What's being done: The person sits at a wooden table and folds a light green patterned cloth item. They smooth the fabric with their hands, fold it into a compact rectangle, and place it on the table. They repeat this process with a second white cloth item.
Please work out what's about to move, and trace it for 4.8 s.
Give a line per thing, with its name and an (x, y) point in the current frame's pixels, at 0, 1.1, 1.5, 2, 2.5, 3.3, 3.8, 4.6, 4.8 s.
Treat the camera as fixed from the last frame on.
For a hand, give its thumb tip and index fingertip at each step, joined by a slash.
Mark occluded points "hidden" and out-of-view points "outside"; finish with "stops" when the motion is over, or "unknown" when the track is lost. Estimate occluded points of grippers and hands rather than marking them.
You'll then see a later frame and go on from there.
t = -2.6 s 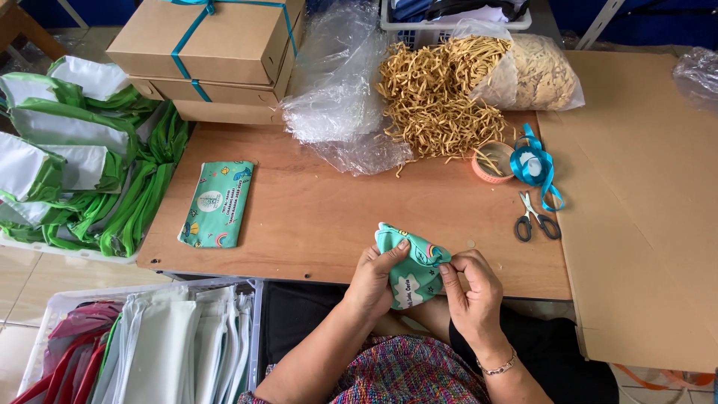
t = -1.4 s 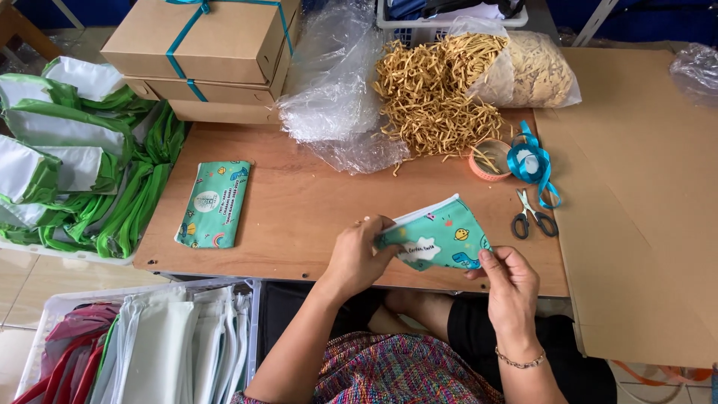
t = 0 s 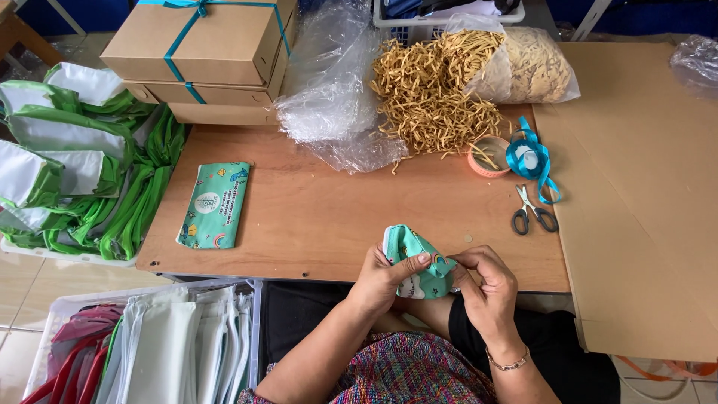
light green patterned zipper pouch: (417, 265) (419, 266) (420, 269) (420, 264) (434, 242) (429, 227) (432, 228) (425, 225) (424, 225)
left hand: (431, 259)/(428, 259) (436, 249)/(429, 260) (430, 258)/(427, 263) (423, 252)/(432, 261) (417, 275)/(403, 255) (435, 272)/(394, 245) (419, 266)/(405, 258) (416, 256)/(404, 265) (414, 260)/(395, 265)
right hand: (452, 262)/(449, 262) (444, 263)/(437, 264) (440, 265)/(435, 265) (455, 270)/(452, 243) (482, 244)/(470, 250) (454, 251)/(452, 265) (451, 259)/(458, 280) (427, 271)/(426, 280) (434, 266)/(434, 277)

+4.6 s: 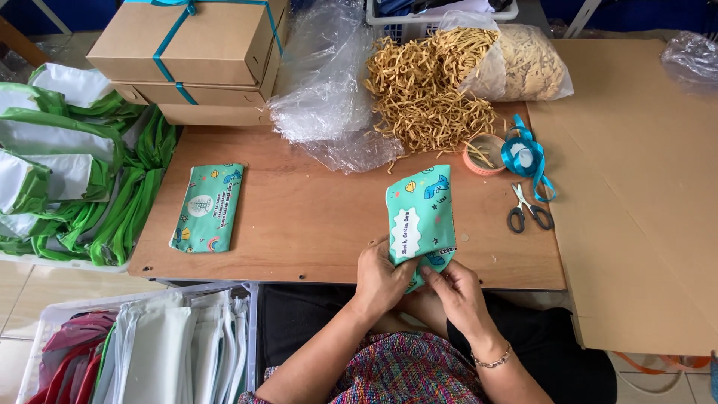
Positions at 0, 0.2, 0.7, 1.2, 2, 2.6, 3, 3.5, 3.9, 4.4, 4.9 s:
light green patterned zipper pouch: (422, 224) (420, 224) (416, 229) (418, 227) (405, 231) (420, 257) (420, 262) (401, 234) (403, 239) (411, 240) (412, 243)
left hand: (413, 255)/(402, 264) (412, 259)/(393, 265) (419, 260)/(417, 255) (436, 267)/(427, 261) (428, 249)/(420, 258) (434, 283)/(426, 272) (441, 277)/(430, 265) (427, 249)/(420, 244) (441, 260)/(434, 258) (438, 255)/(431, 251) (427, 256)/(423, 251)
right hand: (425, 270)/(423, 279) (432, 265)/(431, 276) (435, 263)/(437, 276) (439, 263)/(439, 272) (428, 262)/(448, 231) (446, 243)/(447, 260) (444, 246)/(447, 259) (431, 265)/(441, 237) (435, 251)/(424, 247) (433, 251)/(434, 263) (430, 256)/(433, 265)

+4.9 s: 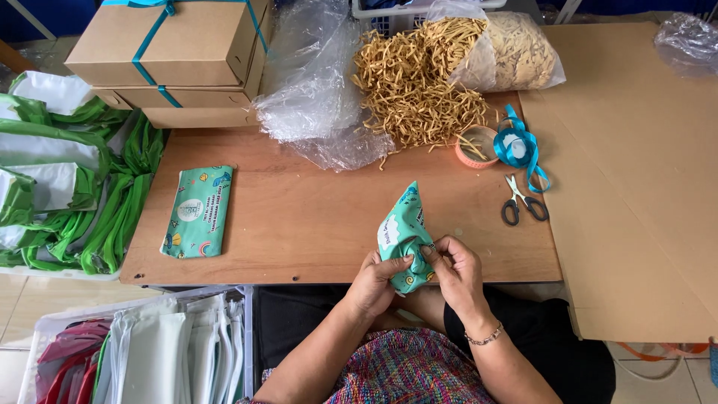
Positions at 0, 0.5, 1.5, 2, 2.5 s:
light green patterned zipper pouch: (406, 239) (397, 237) (402, 235) (390, 233) (425, 219)
left hand: (421, 252)/(417, 247) (425, 251)/(421, 244) (417, 249)/(414, 246) (426, 241)/(418, 250) (402, 238)/(404, 241)
right hand: (425, 251)/(428, 261) (422, 245)/(413, 244) (419, 253)/(423, 258) (425, 256)/(426, 269) (477, 232)/(463, 240)

